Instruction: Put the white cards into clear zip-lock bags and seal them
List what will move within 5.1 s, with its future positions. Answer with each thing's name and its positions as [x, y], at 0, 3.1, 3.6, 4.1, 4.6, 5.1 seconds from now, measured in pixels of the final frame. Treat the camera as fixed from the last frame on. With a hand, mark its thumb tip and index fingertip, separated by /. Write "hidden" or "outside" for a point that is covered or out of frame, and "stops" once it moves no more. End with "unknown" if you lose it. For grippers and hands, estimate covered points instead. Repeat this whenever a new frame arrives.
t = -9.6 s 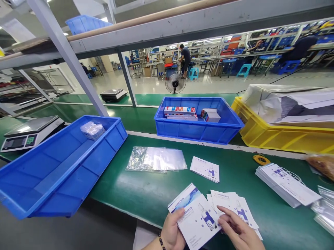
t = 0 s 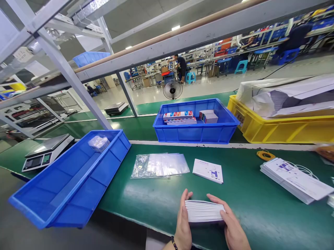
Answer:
stack of white cards: [205, 211] [204, 160] stops
stack of white and blue cards: [295, 180] [236, 202] [215, 204] [204, 193] [194, 184] [202, 191]
right hand: [219, 208]/[208, 196] [239, 218]/[243, 182] [226, 208]/[220, 209] [223, 209]/[216, 210] [258, 200]/[252, 198] [303, 157]/[302, 161]

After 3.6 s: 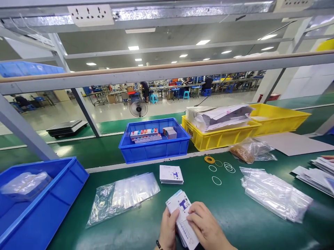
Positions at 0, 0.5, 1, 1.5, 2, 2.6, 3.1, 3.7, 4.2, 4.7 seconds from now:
stack of white and blue cards: [183, 218] [171, 210] [162, 202] [169, 208] [179, 229] [170, 206] [169, 204] [159, 196] [161, 230] [156, 232]
white printed card: hidden hidden hidden hidden hidden [177, 205] [180, 203] [196, 217] stops
white card with blue back: hidden hidden hidden hidden hidden hidden hidden [165, 196] [173, 229] [196, 217]
left hand: [179, 207]/[180, 203] [167, 201]/[171, 200] [155, 195]/[161, 192] [166, 199]/[172, 200] [181, 211]/[185, 211] [157, 203]/[184, 200] [170, 207]/[175, 193] [154, 202]/[157, 194] [154, 232]/[166, 221] [148, 235]/[162, 222]
right hand: [192, 218]/[188, 221] [189, 220]/[185, 224] [210, 199]/[207, 199] [225, 157]/[225, 160] [184, 209]/[185, 215] [184, 197]/[182, 194] [187, 201]/[186, 192] [201, 204]/[200, 195] [182, 220]/[185, 240] [198, 247]/[190, 232]

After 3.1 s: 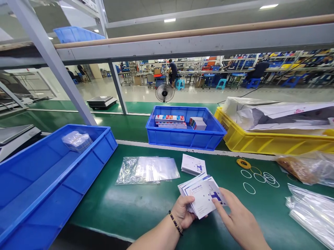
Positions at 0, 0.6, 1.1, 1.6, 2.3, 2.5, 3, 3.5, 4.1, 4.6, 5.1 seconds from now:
stack of white and blue cards: [200, 196] [187, 183] [186, 214] [182, 214] [177, 214] [179, 210] [180, 216] [180, 213] [177, 214] [182, 212] [182, 215]
white printed card: [206, 197] [222, 216] [225, 219] [225, 219] hidden hidden hidden hidden hidden hidden hidden
white card with blue back: hidden [189, 185] [194, 217] [223, 216] hidden hidden hidden hidden hidden hidden hidden
white printed card: hidden hidden hidden [184, 214] [201, 213] [221, 217] [224, 221] hidden hidden hidden hidden
white card with blue back: hidden hidden hidden hidden hidden [182, 211] [189, 217] [237, 219] hidden hidden hidden
white printed card: hidden hidden hidden hidden hidden hidden hidden [183, 212] [195, 220] [217, 220] hidden
white card with blue back: hidden hidden hidden hidden hidden hidden hidden hidden hidden [186, 212] [234, 210]
left hand: [195, 197]/[200, 186] [178, 187]/[180, 180] [176, 213]/[188, 207] [169, 212]/[182, 206] [174, 217]/[180, 203] [165, 207]/[181, 208] [173, 218]/[181, 207] [165, 210]/[180, 203] [171, 216]/[179, 206] [173, 214]/[180, 207] [165, 211]/[182, 207]
right hand: [215, 198]/[213, 189] [233, 208]/[230, 197] [207, 214]/[205, 231] [220, 243]/[213, 227] [216, 214]/[214, 215] [235, 221]/[235, 221] [202, 219]/[201, 235] [244, 233]/[236, 222] [206, 209]/[202, 208] [225, 220]/[223, 214] [239, 222]/[235, 218]

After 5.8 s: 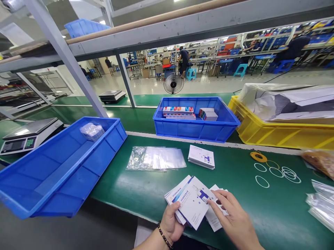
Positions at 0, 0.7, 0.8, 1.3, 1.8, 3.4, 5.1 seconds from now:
white printed card: [196, 202] [220, 209] hidden hidden hidden hidden hidden
white card with blue back: hidden [191, 198] [197, 204] [222, 206] hidden hidden hidden
left hand: [180, 202]/[183, 192] [175, 195]/[183, 191] [179, 200]/[183, 189] [169, 191]/[187, 191] [178, 198]/[185, 188] [172, 191]/[189, 192] [175, 194]/[186, 191]
right hand: [211, 202]/[208, 194] [227, 209]/[226, 205] [213, 201]/[212, 211] [233, 228]/[222, 217] [207, 201]/[204, 195] [226, 232]/[219, 216] [222, 216]/[218, 203]

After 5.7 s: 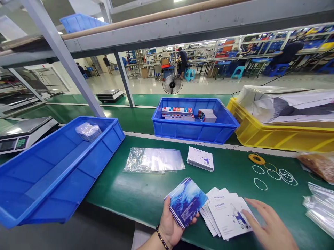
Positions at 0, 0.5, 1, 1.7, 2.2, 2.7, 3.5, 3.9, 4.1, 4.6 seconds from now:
stack of white and blue cards: [185, 202] [182, 203] [184, 204] [186, 202] [183, 203] [185, 203] [185, 203] [179, 200] [180, 200] [174, 189]
loose pile of white cards: [224, 212] [224, 212] [224, 212] [224, 212] [224, 212] [224, 212] [223, 210] [218, 196] stops
white card with blue back: [188, 202] [204, 205] [232, 214] hidden hidden hidden hidden hidden hidden hidden
white card with blue back: hidden hidden hidden [189, 203] [217, 201] [246, 225] hidden hidden hidden hidden
white printed card: hidden hidden hidden hidden hidden [188, 204] [188, 203] [193, 207] [196, 211] [214, 193]
left hand: [169, 193]/[188, 197] [177, 199]/[186, 196] [176, 199]/[186, 197] [174, 194]/[190, 197] [175, 197]/[186, 196] [172, 194]/[189, 196] [171, 193]/[188, 195] [175, 198]/[185, 195] [172, 196]/[187, 196] [156, 179]/[178, 184]
right hand: [243, 209]/[242, 202] [218, 207]/[217, 214] [228, 230]/[224, 219] [239, 211]/[238, 204] [225, 209]/[227, 218] unknown

